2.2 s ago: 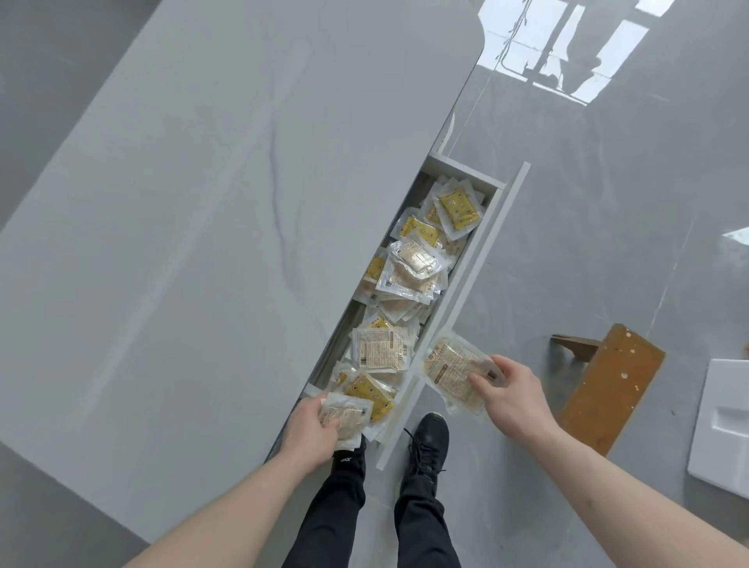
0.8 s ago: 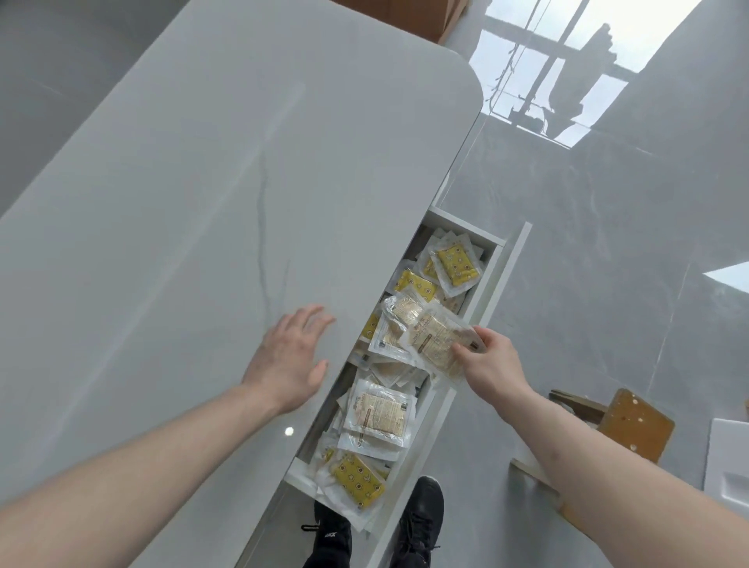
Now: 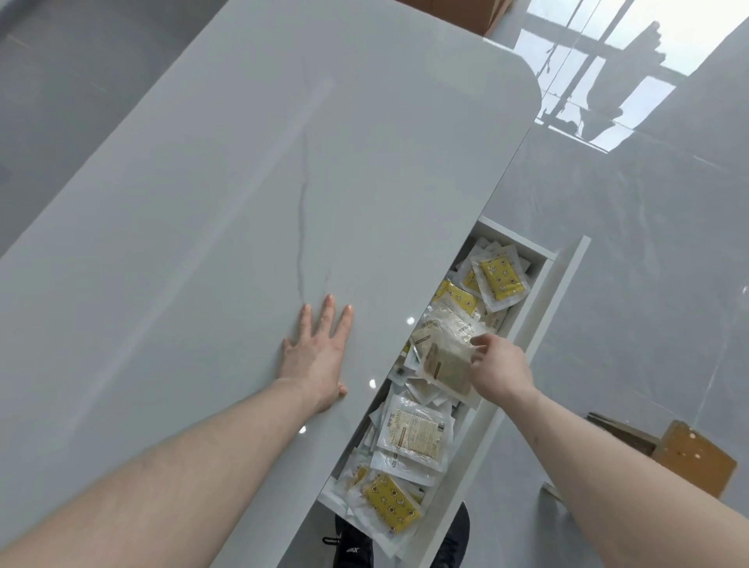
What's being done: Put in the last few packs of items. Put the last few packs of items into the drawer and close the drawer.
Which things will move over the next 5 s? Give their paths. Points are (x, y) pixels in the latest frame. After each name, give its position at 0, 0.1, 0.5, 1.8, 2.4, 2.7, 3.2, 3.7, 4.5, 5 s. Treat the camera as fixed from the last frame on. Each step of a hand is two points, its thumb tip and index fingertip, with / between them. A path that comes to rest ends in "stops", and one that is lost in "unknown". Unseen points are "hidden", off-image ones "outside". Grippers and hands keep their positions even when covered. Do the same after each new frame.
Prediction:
clear packet with beige contents: (451, 363) (446, 375) stops
left hand: (342, 384)/(344, 302) (343, 386)/(344, 303) (318, 476)/(323, 395) unknown
right hand: (484, 364)/(476, 341) (479, 383)/(481, 345) (511, 533)/(505, 430) unknown

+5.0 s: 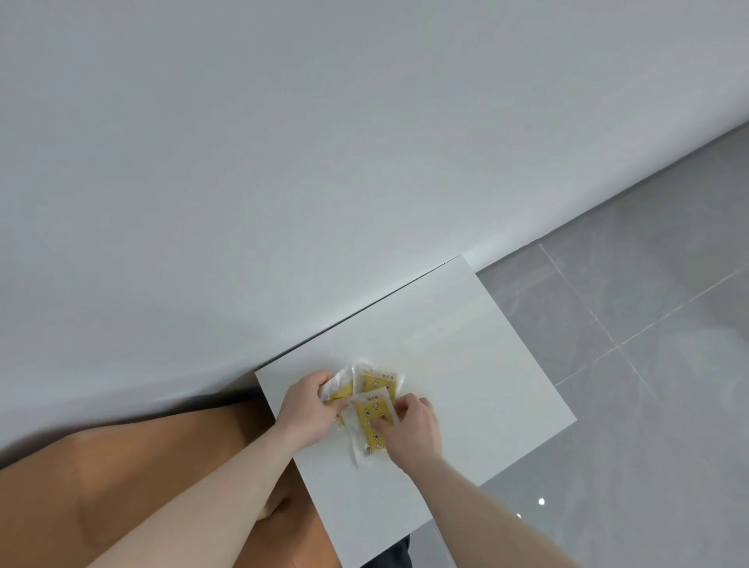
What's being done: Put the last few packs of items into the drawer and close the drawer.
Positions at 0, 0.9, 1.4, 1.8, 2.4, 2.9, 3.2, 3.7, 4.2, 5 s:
yellow patterned packet: (341, 395) outside hidden hidden hidden hidden hidden hidden hidden outside
yellow patterned packet: (374, 422) outside hidden hidden hidden hidden hidden hidden hidden outside
yellow patterned packet: (379, 385) outside hidden hidden hidden hidden hidden hidden hidden outside
left hand: (349, 399)/(338, 394) outside unknown

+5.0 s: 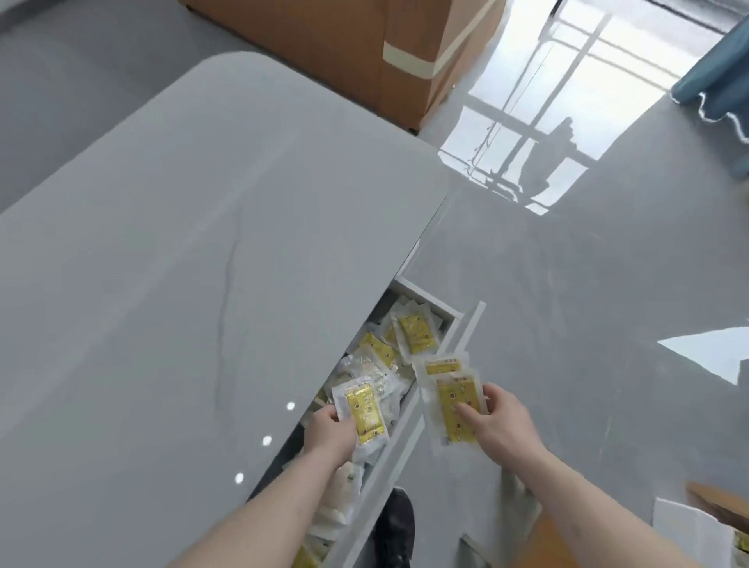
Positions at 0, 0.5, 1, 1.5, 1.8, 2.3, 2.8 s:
yellow patterned packet: (364, 413) (361, 402) (356, 396) (356, 396) (356, 396) (356, 396) hidden
yellow patterned packet: (459, 409) (435, 340) (408, 372) (377, 367) (377, 367) (377, 367) hidden
yellow patterned packet: (442, 370) (414, 319) (412, 323) (412, 323) (412, 323) (412, 323) hidden
white table drawer: (380, 427) (380, 427) (380, 427) (380, 427) (367, 429) (343, 416) hidden
left hand: (347, 414)/(351, 421) (348, 420)/(336, 416) (337, 459)/(332, 442) (290, 528)/(291, 511) (209, 516)/(196, 459) (189, 501)/(184, 443) (166, 486)/(181, 441)
right hand: (455, 400)/(459, 396) (441, 341)/(429, 341) (416, 365)/(409, 348) (402, 477)/(430, 437) (381, 492)/(387, 471) (335, 462)/(351, 426) (274, 437)/(288, 419)

